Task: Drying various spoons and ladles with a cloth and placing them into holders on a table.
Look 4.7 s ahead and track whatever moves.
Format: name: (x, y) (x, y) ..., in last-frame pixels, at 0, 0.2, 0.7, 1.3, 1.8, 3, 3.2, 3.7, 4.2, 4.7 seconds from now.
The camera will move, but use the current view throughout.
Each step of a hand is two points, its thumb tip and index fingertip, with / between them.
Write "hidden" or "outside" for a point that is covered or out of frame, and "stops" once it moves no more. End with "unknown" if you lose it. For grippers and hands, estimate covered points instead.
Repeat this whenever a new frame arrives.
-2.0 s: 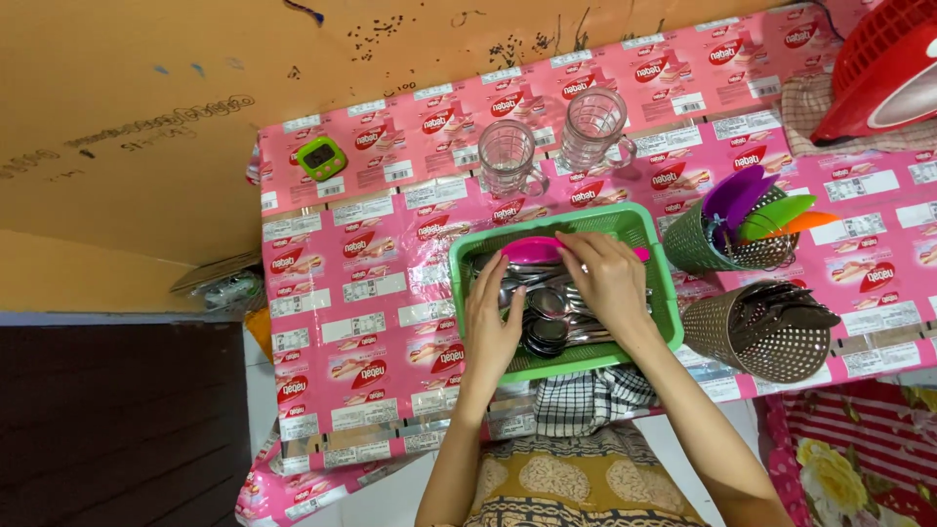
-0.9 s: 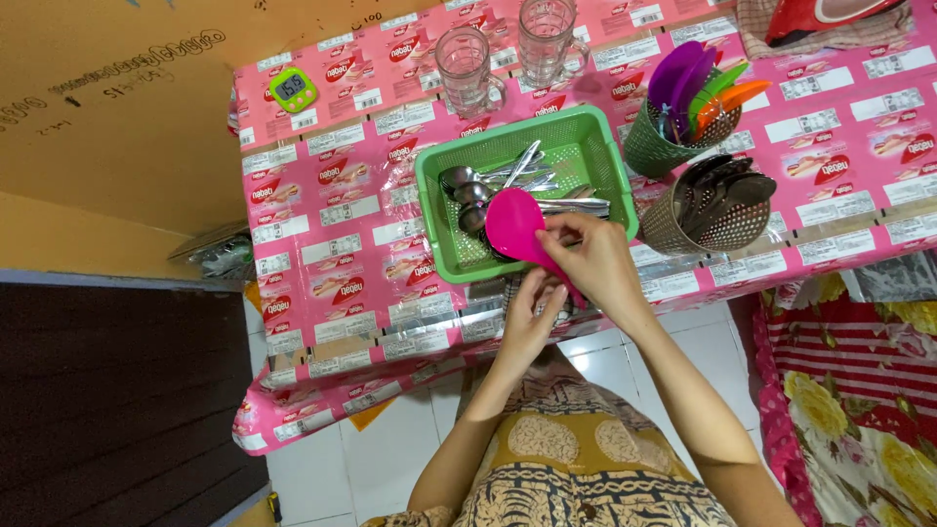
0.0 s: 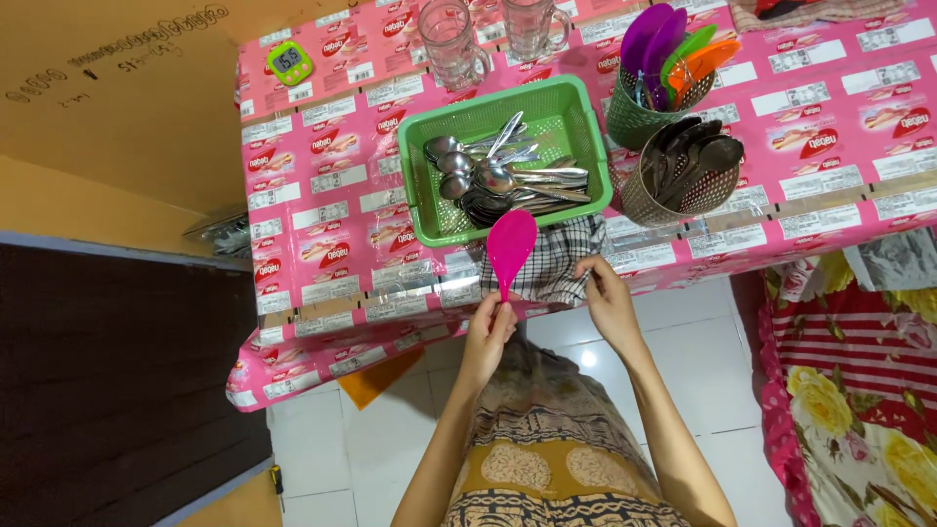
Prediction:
pink plastic rice spoon: (509, 256) (513, 257) (540, 254) (522, 287) (522, 257) (485, 225) (484, 246) (486, 212) (478, 229) (491, 207)
black and white checkered cloth: (550, 262) (551, 267) (538, 264) (543, 255) (545, 254) (537, 233) (539, 227) (537, 234) (529, 251) (536, 238)
left hand: (509, 306)/(518, 302) (512, 308)/(524, 302) (534, 315)/(537, 314) (520, 334)/(528, 331) (517, 316)/(525, 313) (471, 286)/(483, 282) (472, 290)/(485, 279) (467, 272)/(481, 263) (460, 275)/(467, 269) (466, 252)/(473, 251)
right hand: (585, 278)/(577, 274) (585, 285)/(584, 281) (543, 282)/(543, 288) (543, 254)/(557, 273) (525, 285)/(538, 279) (480, 245)/(496, 245) (488, 221)/(503, 224) (476, 233)/(491, 238) (539, 222)/(540, 225) (499, 244)/(502, 226)

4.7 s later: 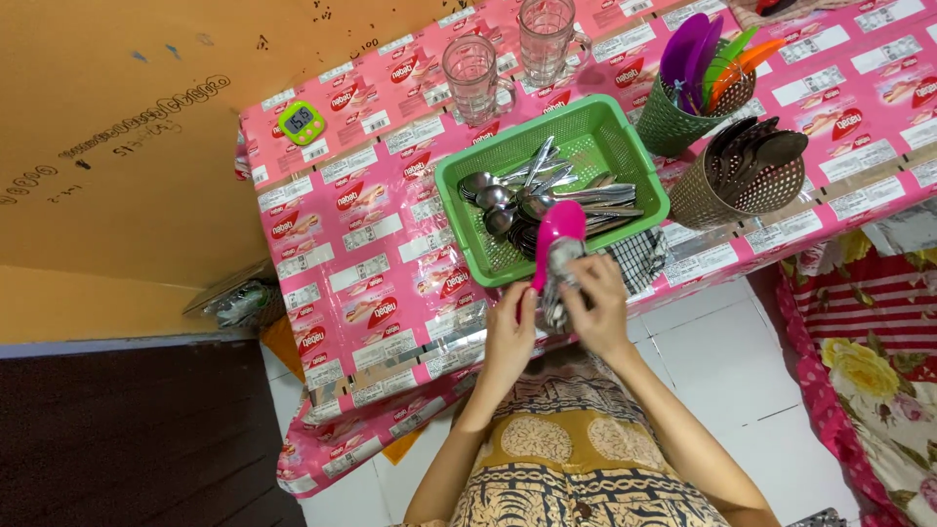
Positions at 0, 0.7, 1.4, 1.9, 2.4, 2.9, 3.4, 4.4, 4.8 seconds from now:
pink plastic rice spoon: (550, 243) (550, 276) (575, 256) (543, 236) (605, 214) (606, 194) (592, 201) (540, 228) (524, 230)
black and white checkered cloth: (600, 266) (611, 255) (604, 245) (595, 252) (597, 259) (590, 263) (589, 261) (582, 273) (583, 279)
left hand: (533, 293)/(538, 290) (536, 308)/(541, 305) (553, 294)/(554, 287) (530, 280)/(534, 272) (559, 287)/(560, 256) (544, 292)/(545, 292) (550, 293)/(550, 299) (527, 312)/(538, 307) (518, 306)/(536, 308)
right hand: (568, 279)/(571, 262) (578, 229)/(564, 203) (632, 233)/(604, 223) (648, 232)/(611, 227) (577, 264)/(571, 255) (560, 275)/(557, 277) (567, 257)/(559, 254) (542, 283)/(534, 282) (545, 278)/(536, 274)

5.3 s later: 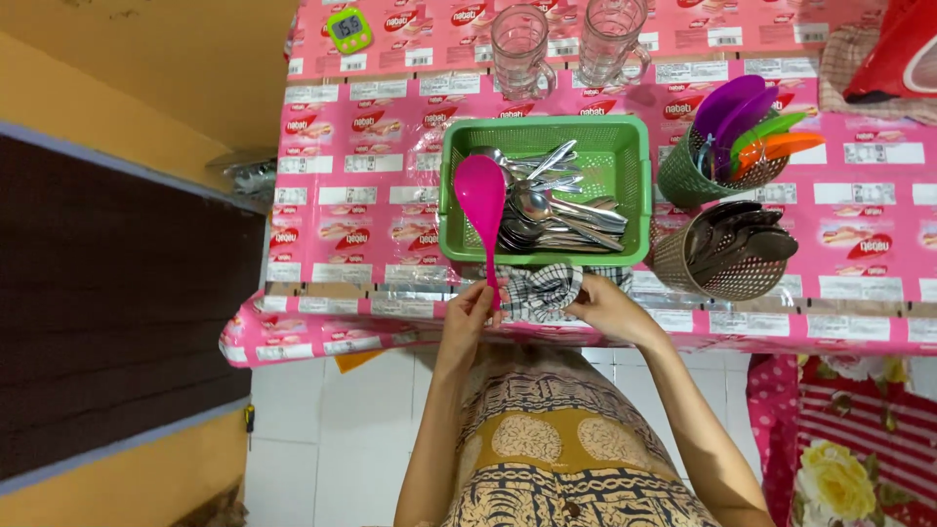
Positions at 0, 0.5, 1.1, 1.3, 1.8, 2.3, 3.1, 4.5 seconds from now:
pink plastic rice spoon: (483, 209) (522, 238) (549, 229) (584, 225) (733, 183) (902, 119) (807, 144) (758, 158)
black and white checkered cloth: (549, 290) (573, 299) stops
left hand: (490, 288)/(506, 281) (537, 314)/(547, 300) (553, 308)/(559, 295) (571, 308)/(576, 296) (657, 262)/(650, 246) (740, 190)/(730, 162) (693, 172)/(691, 161) (707, 188)/(701, 176)
right hand: (562, 311)/(553, 296) (595, 310)/(613, 313) (621, 287)/(625, 277) (635, 266)/(637, 256) (739, 202)/(736, 212) (889, 138)/(881, 156) (817, 155)/(815, 159) (767, 171)/(783, 158)

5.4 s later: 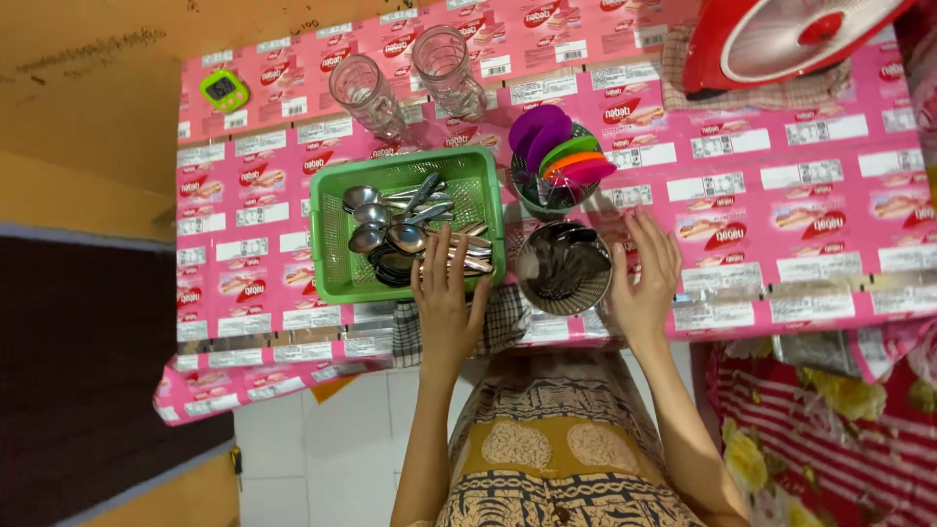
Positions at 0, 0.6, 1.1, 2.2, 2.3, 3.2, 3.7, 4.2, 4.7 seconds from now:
large metal spoon: hidden hidden hidden hidden hidden (378, 227) (395, 267) (404, 281) (422, 290)
left hand: (486, 277)/(462, 237) (438, 332)/(417, 294) (379, 321)/(350, 290) (380, 223)/(375, 213) (379, 221)/(376, 212) (350, 269)/(350, 245) (372, 300)/(389, 294) (386, 313)/(398, 323) (408, 329)/(418, 333)
right hand: (616, 245)/(627, 215) (556, 334)/(560, 334) (438, 295)/(441, 290) (420, 245)/(425, 235) (421, 244)/(425, 236) (389, 251)/(395, 245) (382, 297)/(385, 292) (465, 329)/(457, 298) (485, 321)/(477, 311)

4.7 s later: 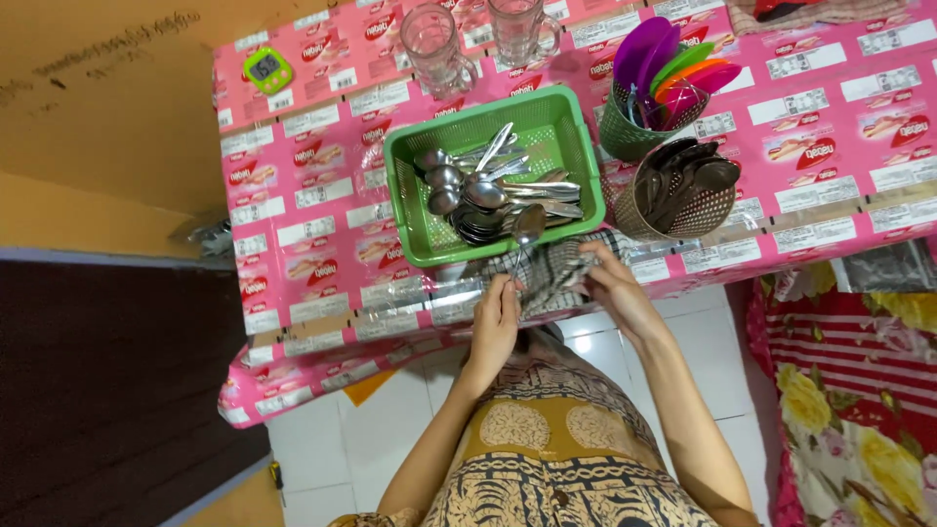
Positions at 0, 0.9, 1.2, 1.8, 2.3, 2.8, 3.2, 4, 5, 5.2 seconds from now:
large metal spoon: (521, 244) (541, 273) (548, 273) (545, 279) (547, 273) (550, 266) (552, 261) (573, 234) (565, 227) (552, 217)
left hand: (512, 285)/(520, 290) (535, 315)/(542, 315) (551, 312)/(551, 305) (539, 320)/(533, 325) (497, 322)/(508, 306) (512, 321)/(516, 309) (544, 301)/(545, 305) (539, 307)/(540, 315) (534, 306)/(539, 308) (531, 317)/(536, 307)
right hand: (587, 269)/(579, 259) (587, 284)/(571, 278) (562, 276)/(551, 264) (557, 251)/(579, 263) (574, 274)/(552, 263) (573, 271)/(555, 258) (563, 245)/(560, 245) (557, 267)/(567, 273) (548, 269)/(550, 272) (533, 286)/(541, 283)

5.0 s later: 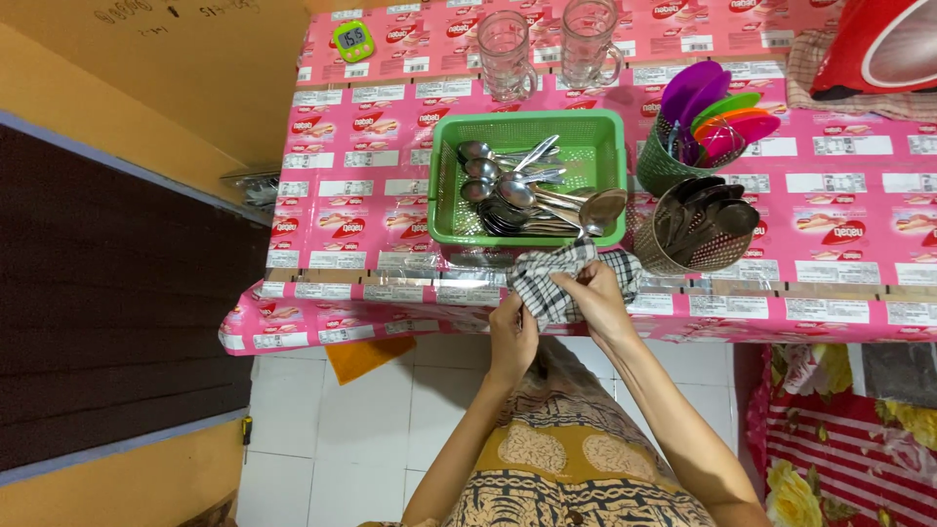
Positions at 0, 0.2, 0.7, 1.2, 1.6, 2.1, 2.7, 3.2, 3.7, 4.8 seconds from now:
black and white checkered cloth: (564, 280) (559, 281) (559, 268) (554, 260) (551, 264) (546, 262) (547, 273) (566, 259) stops
large metal spoon: (581, 237) (572, 226) (565, 226) (535, 248) (518, 277) (502, 284) (518, 246) (624, 248) (751, 216) hidden
left hand: (530, 303)/(535, 307) (525, 314)/(533, 306) (520, 288)/(517, 301) (498, 294)/(489, 302) (484, 309)/(475, 317) (468, 309)/(461, 321) (472, 291)/(468, 303) (548, 283)/(541, 288) (666, 229)/(662, 220) (679, 220)/(663, 197)
right hand: (554, 271)/(555, 276) (536, 286)/(544, 286) (548, 252)/(550, 254) (550, 237)/(560, 243) (550, 241)/(554, 251) (560, 242)/(556, 247) (592, 269)/(628, 247) (677, 242)/(678, 241) (822, 220)/(827, 228) (741, 226)/(762, 224)

